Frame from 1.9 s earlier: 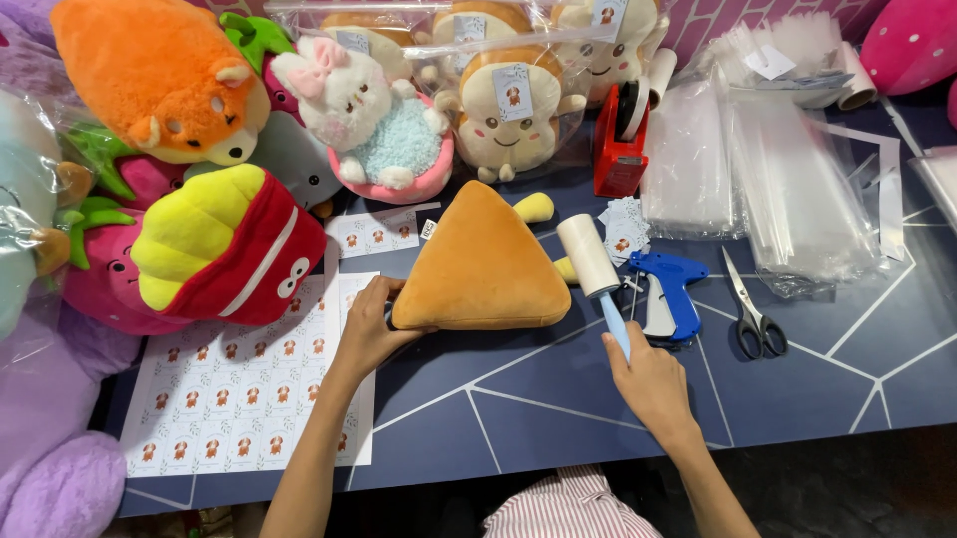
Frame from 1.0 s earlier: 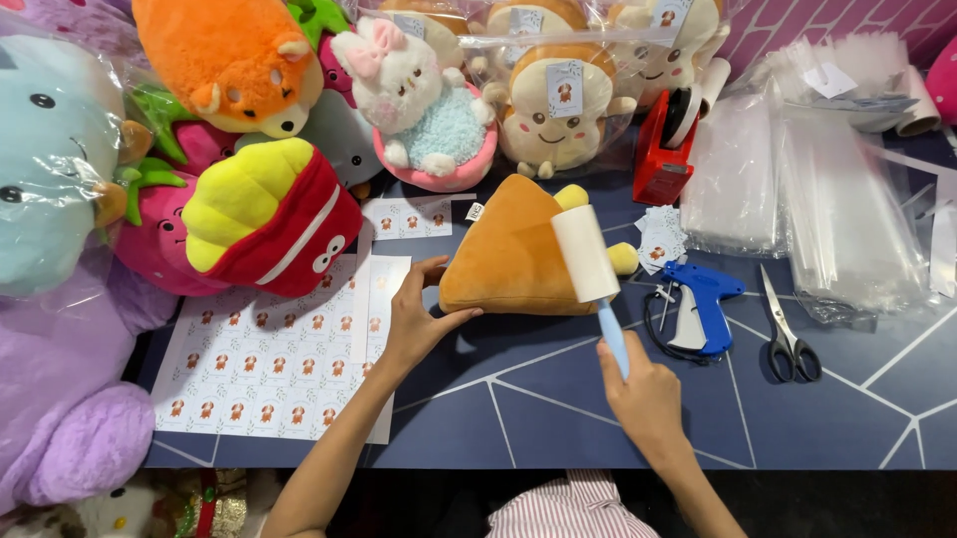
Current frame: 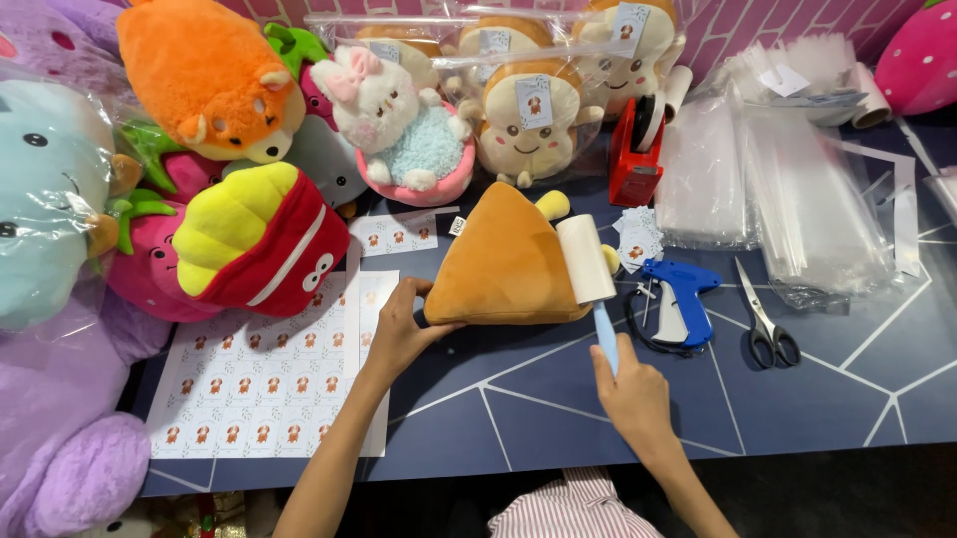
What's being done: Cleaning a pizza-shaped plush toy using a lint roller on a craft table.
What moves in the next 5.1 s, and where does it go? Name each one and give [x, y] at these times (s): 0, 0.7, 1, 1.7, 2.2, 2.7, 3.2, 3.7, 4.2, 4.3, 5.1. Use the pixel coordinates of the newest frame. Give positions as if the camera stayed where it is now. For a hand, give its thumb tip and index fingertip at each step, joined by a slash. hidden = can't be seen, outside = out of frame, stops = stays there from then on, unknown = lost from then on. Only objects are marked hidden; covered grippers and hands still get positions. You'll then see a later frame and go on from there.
white lint roller with blue handle: [591, 278] [563, 296] [568, 279] [559, 266] [577, 270] [568, 293] [537, 310] [528, 311] [552, 297] [520, 313] [514, 313]
left hand: [463, 323]/[433, 294] [456, 315]/[433, 292] [442, 306]/[423, 286] [452, 312]/[427, 289] [452, 311]/[430, 292] [450, 314]/[428, 290] [456, 317]/[432, 278] stops
right hand: [597, 352]/[611, 350] [577, 369]/[589, 360] [583, 351]/[593, 351] [580, 339]/[591, 337] [585, 343]/[597, 346] [590, 363]/[601, 356] [573, 374]/[572, 365] [560, 377]/[570, 371] [568, 368]/[582, 361] [552, 375]/[564, 368] [552, 378]/[559, 367]

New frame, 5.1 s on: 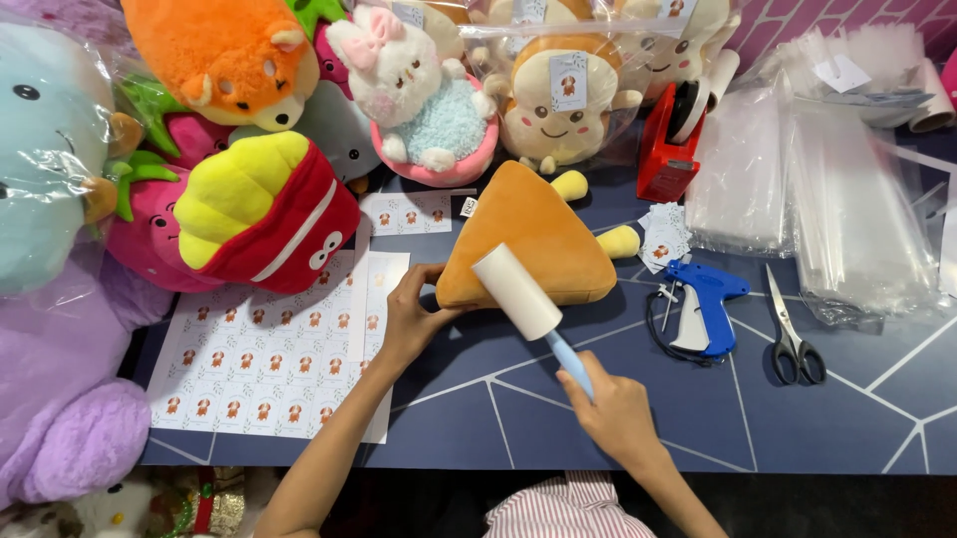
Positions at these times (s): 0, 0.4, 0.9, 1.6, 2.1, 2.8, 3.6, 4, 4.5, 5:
white lint roller with blue handle: [529, 308] [548, 288] [605, 259] [596, 261] [603, 242] [590, 208] [583, 196] [570, 186] [575, 177] [585, 202]
left hand: [473, 306]/[450, 275] [476, 308]/[452, 271] [470, 301]/[452, 271] [446, 292]/[440, 269] stops
right hand: [564, 378]/[572, 367] [569, 366]/[577, 354] [613, 336]/[624, 345] [591, 339]/[601, 341] [610, 316]/[619, 330] [607, 286]/[625, 295] [605, 275]/[626, 275] [601, 263]/[624, 268] [599, 248]/[623, 258] [597, 275]/[613, 284]

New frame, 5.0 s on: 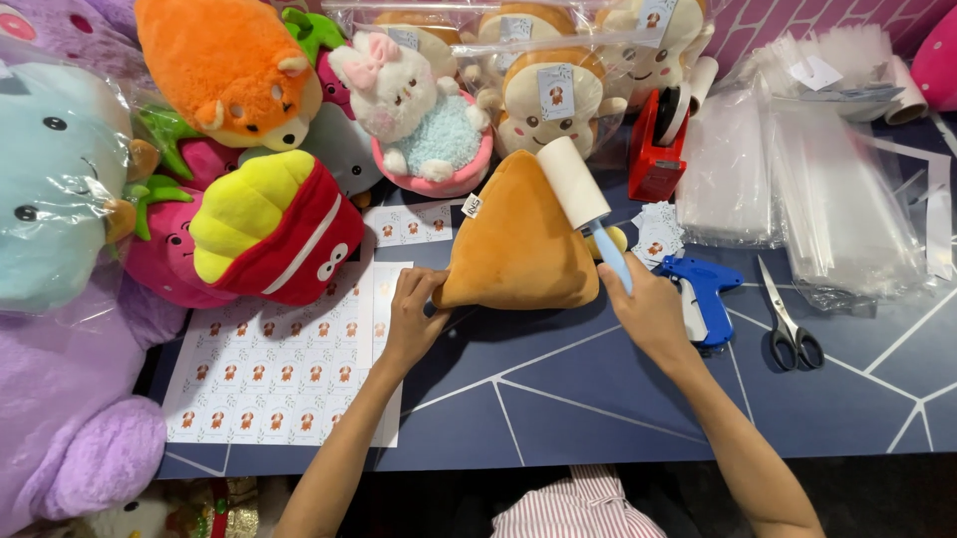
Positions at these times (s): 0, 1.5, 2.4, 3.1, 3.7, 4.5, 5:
white lint roller with blue handle: [582, 202] [535, 295] [578, 280] [602, 238] [604, 231] [587, 228] [554, 221]
left hand: [451, 300]/[452, 279] [476, 308]/[456, 275] [478, 317]/[455, 279] stops
right hand: [597, 270]/[613, 279] [569, 355]/[584, 361] [596, 348]/[610, 349] [616, 308]/[633, 314] [621, 300]/[641, 306] [618, 299]/[634, 294] [592, 287]/[607, 281]

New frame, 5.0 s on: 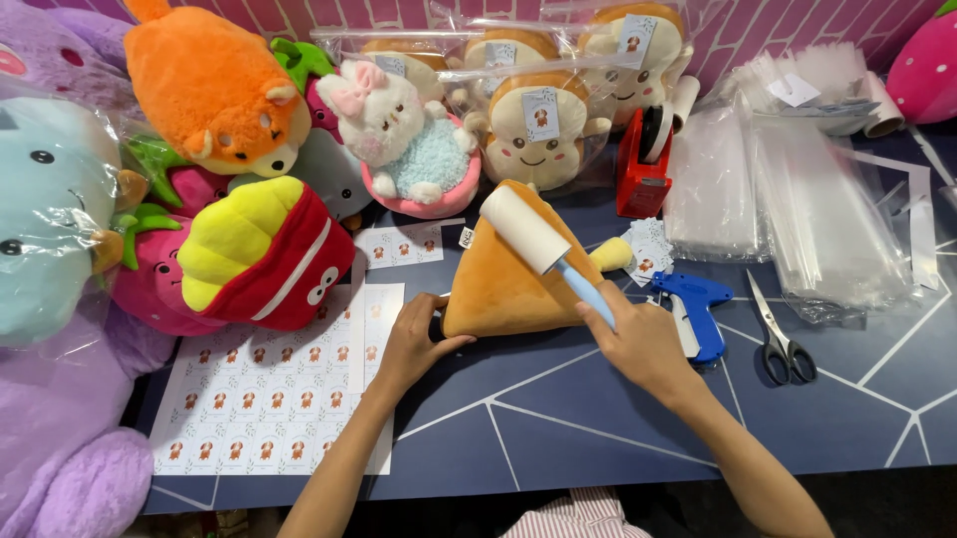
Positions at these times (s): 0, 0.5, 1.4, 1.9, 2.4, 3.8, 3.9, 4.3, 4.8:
white lint roller with blue handle: [540, 244] [578, 222] [558, 225] [533, 245] [519, 268] [541, 231] [514, 256] [544, 227] [574, 222]
right hand: [579, 309]/[594, 302] [599, 283]/[616, 277] [592, 287]/[604, 290] [577, 298]/[589, 286] [579, 308]/[584, 294] [576, 297]/[592, 276] [563, 314]/[573, 294] [582, 290]/[598, 272] [606, 278]/[607, 283]

